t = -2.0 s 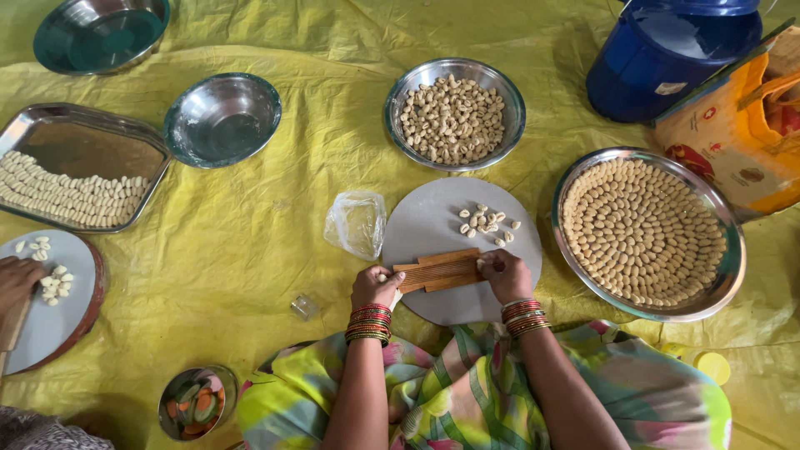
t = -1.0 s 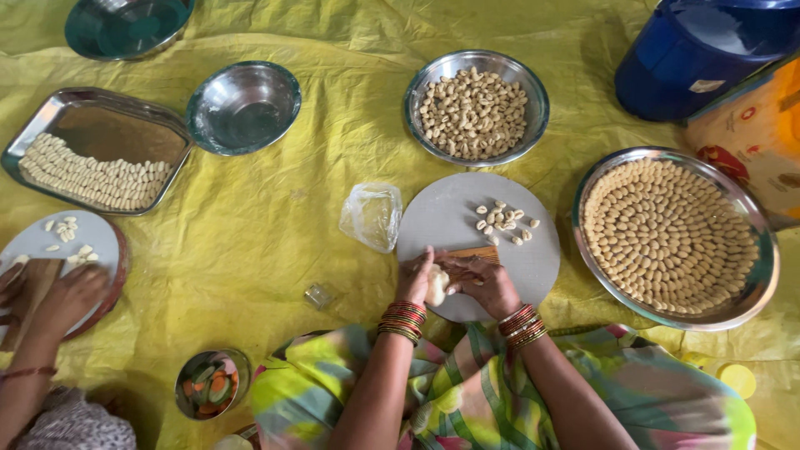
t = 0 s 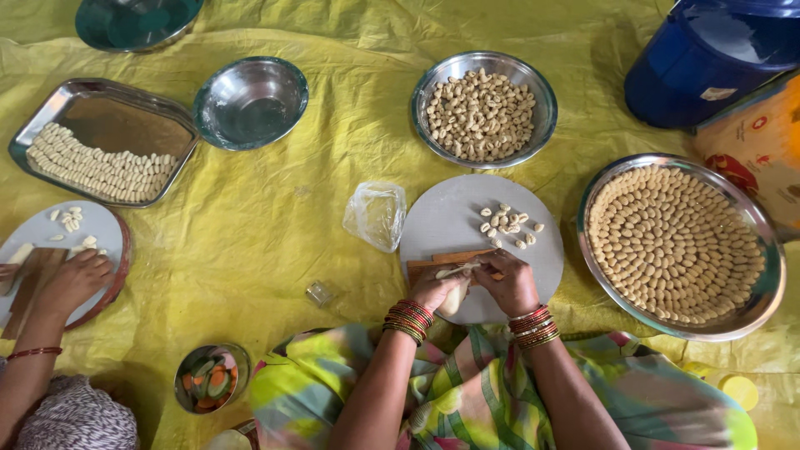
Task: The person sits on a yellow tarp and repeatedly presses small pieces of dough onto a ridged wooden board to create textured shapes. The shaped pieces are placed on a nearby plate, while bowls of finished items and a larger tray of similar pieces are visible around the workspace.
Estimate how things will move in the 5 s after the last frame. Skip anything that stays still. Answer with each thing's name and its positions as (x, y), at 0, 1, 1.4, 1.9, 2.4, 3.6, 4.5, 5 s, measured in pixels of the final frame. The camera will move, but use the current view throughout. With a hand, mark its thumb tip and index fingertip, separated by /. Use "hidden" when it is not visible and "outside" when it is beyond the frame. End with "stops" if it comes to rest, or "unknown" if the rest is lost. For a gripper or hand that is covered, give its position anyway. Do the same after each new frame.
large lump of dough: (452, 292) (438, 286) (440, 287) (440, 286) (440, 285) (442, 289) (449, 295) (429, 270)
small dough piece: hidden (499, 252) (498, 251) (496, 250) (495, 251) (497, 253) (470, 263) (476, 264)
left hand: (465, 276)/(470, 271) (444, 255)/(442, 269) (447, 257)/(445, 269) (447, 257)/(444, 269) (447, 256)/(444, 267) (454, 261)/(451, 274) (461, 258)/(461, 276) (456, 263)/(444, 269)
right hand: (476, 271)/(479, 259) (501, 256)/(504, 252) (505, 255)/(503, 249) (502, 255)/(504, 249) (502, 252)/(504, 242) (501, 253)/(500, 249) (477, 270)/(473, 261) (478, 266)/(480, 260)

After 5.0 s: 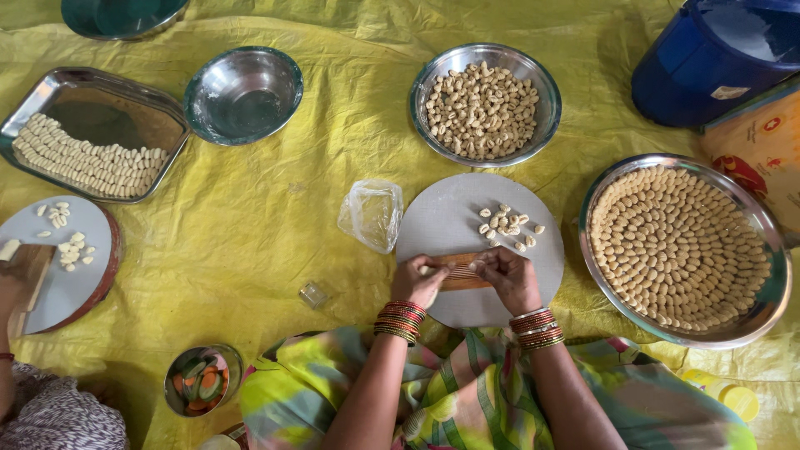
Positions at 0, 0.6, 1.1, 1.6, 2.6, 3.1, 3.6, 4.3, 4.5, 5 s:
large lump of dough: (426, 273) hidden hidden (416, 290) hidden hidden hidden hidden hidden (426, 287)
small dough piece: (474, 266) (490, 260) hidden hidden (466, 268) (472, 266) (480, 267) (492, 270) hidden hidden
left hand: (454, 266)/(441, 271) (412, 276)/(393, 282) (420, 274)/(399, 281) (435, 258)/(425, 272) (436, 261)/(423, 272) (432, 259)/(423, 272) (431, 260)/(423, 271) (418, 269)/(404, 272) (417, 278)/(397, 281) (435, 254)/(434, 266)
right hand: (477, 268)/(479, 262) (492, 262)/(490, 258) (490, 260)/(489, 257) (495, 260)/(494, 259) (471, 270)/(471, 263) (481, 268)/(480, 263) (488, 268)/(487, 264) (501, 264)/(495, 265) (485, 272)/(495, 271) (491, 257)/(497, 239)

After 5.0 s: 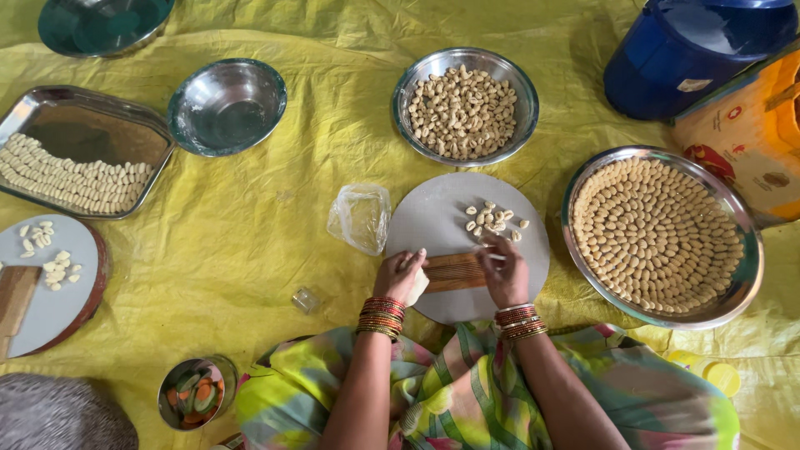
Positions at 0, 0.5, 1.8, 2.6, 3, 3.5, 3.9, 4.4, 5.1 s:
large lump of dough: (416, 285) (428, 291) (440, 305) (408, 280) (387, 268) (392, 273) (395, 284) (402, 285) (408, 282)
small dough piece: hidden hidden hidden (484, 249) (485, 256) (477, 250) (480, 251) (483, 251) (451, 269)
left hand: (423, 252)/(423, 265) (427, 251)/(442, 264) (457, 278)/(458, 283) (431, 261)/(417, 250) (399, 270)/(390, 264) (404, 275)/(386, 266) (412, 259)/(400, 265) (413, 259)/(403, 265) (420, 260)/(407, 266)
right hand: (478, 252)/(482, 235) (441, 295)/(436, 268) (493, 246)/(498, 232) (485, 250)/(487, 244) (488, 243)/(481, 249) (478, 250)/(470, 261) (477, 251)/(468, 257) (483, 252)/(478, 252) (454, 269)/(454, 265)

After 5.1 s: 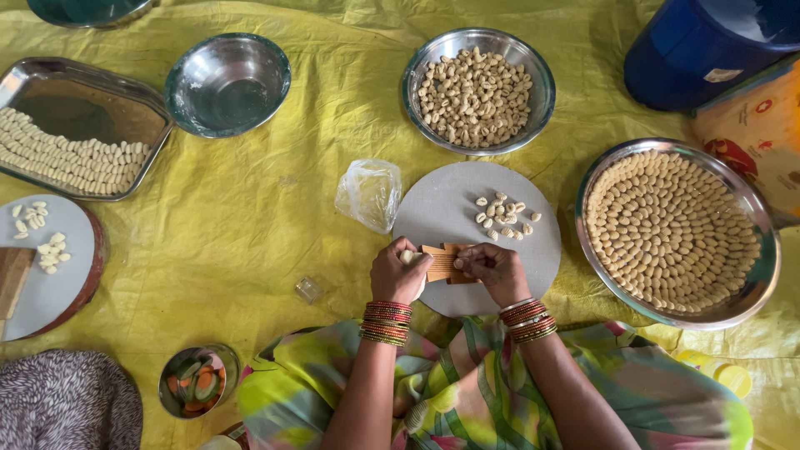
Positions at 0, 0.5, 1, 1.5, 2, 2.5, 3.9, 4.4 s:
ridged wooden board: (442, 262) (444, 262) (448, 264) (448, 267) (452, 270) (457, 274) stops
large lump of dough: (415, 278) (412, 275) (410, 280) (405, 282) (391, 264) (401, 260) (450, 293) (447, 295)
small dough piece: (459, 264) (465, 262) (471, 263) (475, 263) (481, 264) hidden hidden hidden
left hand: (428, 255)/(415, 260) (425, 254)/(411, 258) (420, 256)/(408, 260) (414, 257)/(402, 260) (405, 262)/(393, 263) (421, 254)/(408, 259) (455, 268)/(471, 268) (453, 266)/(456, 280)
right hand: (463, 263)/(462, 259) (472, 263)/(472, 258) (478, 265)/(477, 260) (485, 263)/(484, 261) (489, 261)/(485, 259) (481, 259)/(493, 252) (466, 278)/(459, 268) (475, 275)/(466, 264)

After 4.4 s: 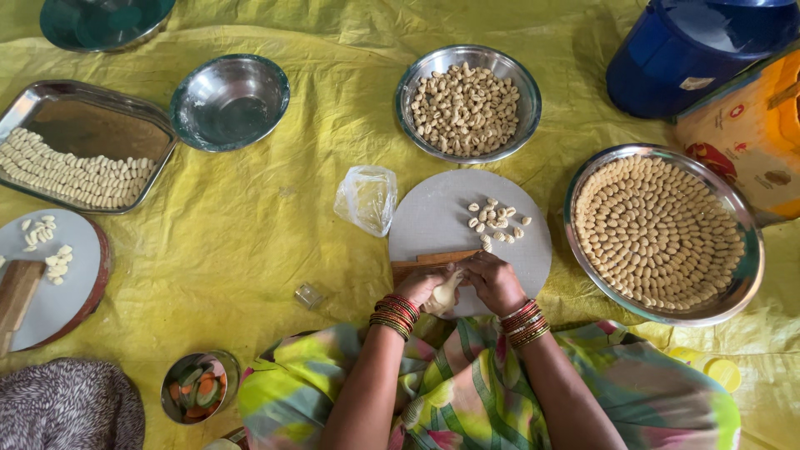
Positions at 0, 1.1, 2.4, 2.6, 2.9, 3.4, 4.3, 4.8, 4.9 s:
ridged wooden board: (436, 264) (436, 264) (436, 264) (436, 264) (436, 264) (436, 264) (436, 264) (436, 264) (453, 259)
large lump of dough: (442, 295) (412, 278) (406, 222) stops
small dough piece: hidden (499, 246) (473, 259) (464, 260) (464, 262) (464, 264) (479, 245) (476, 246) hidden
left hand: (448, 267)/(452, 281) (407, 250)/(413, 254) (448, 248)/(449, 244) (454, 254)/(450, 262) (448, 261)/(455, 263) (450, 262)/(454, 267) (405, 229)/(399, 227) (402, 241)/(404, 225) (398, 235)/(398, 215)
right hand: (469, 273)/(459, 262) (505, 248)/(498, 242) (479, 249)/(472, 254) (466, 263)/(464, 254) (466, 266)/(462, 255) (464, 272)/(464, 261) (476, 251)/(480, 240) (480, 252)/(474, 248) (482, 249)/(474, 246)

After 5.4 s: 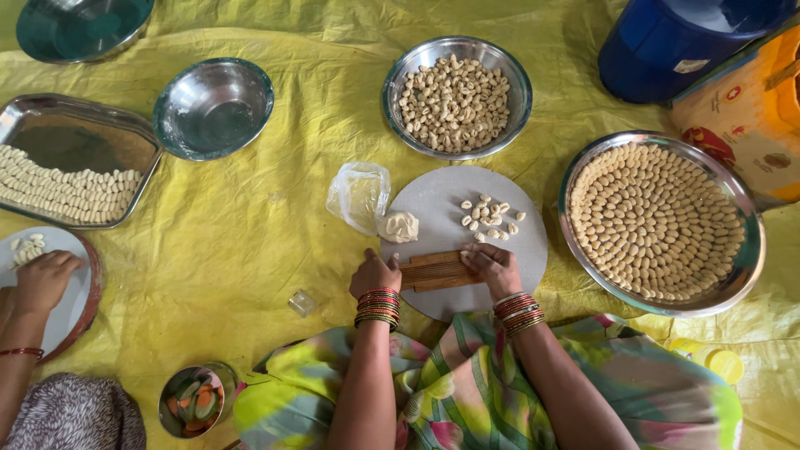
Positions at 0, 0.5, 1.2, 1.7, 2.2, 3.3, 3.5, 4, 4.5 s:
ridged wooden board: (438, 271) (443, 273) (425, 288) (425, 284) (434, 282) (429, 281) (436, 279) (420, 287) (415, 290)
small dough piece: hidden hidden (446, 275) (449, 275) (460, 271) (465, 268) hidden hidden hidden
left hand: (396, 255)/(373, 260) (422, 260)/(409, 257) (411, 280)/(407, 281) (413, 276)/(406, 285) (410, 276)/(404, 280) (403, 286)/(384, 268) (402, 289)/(384, 271) (398, 284)/(380, 270) (389, 277)/(380, 262)
right hand: (470, 253)/(468, 252) (473, 253)/(474, 254) (451, 277)/(448, 273) (454, 275)/(454, 270) (466, 271)/(466, 268) (458, 274)/(464, 259) (479, 252)/(481, 241) (444, 280)/(439, 269) (406, 244)/(413, 222)

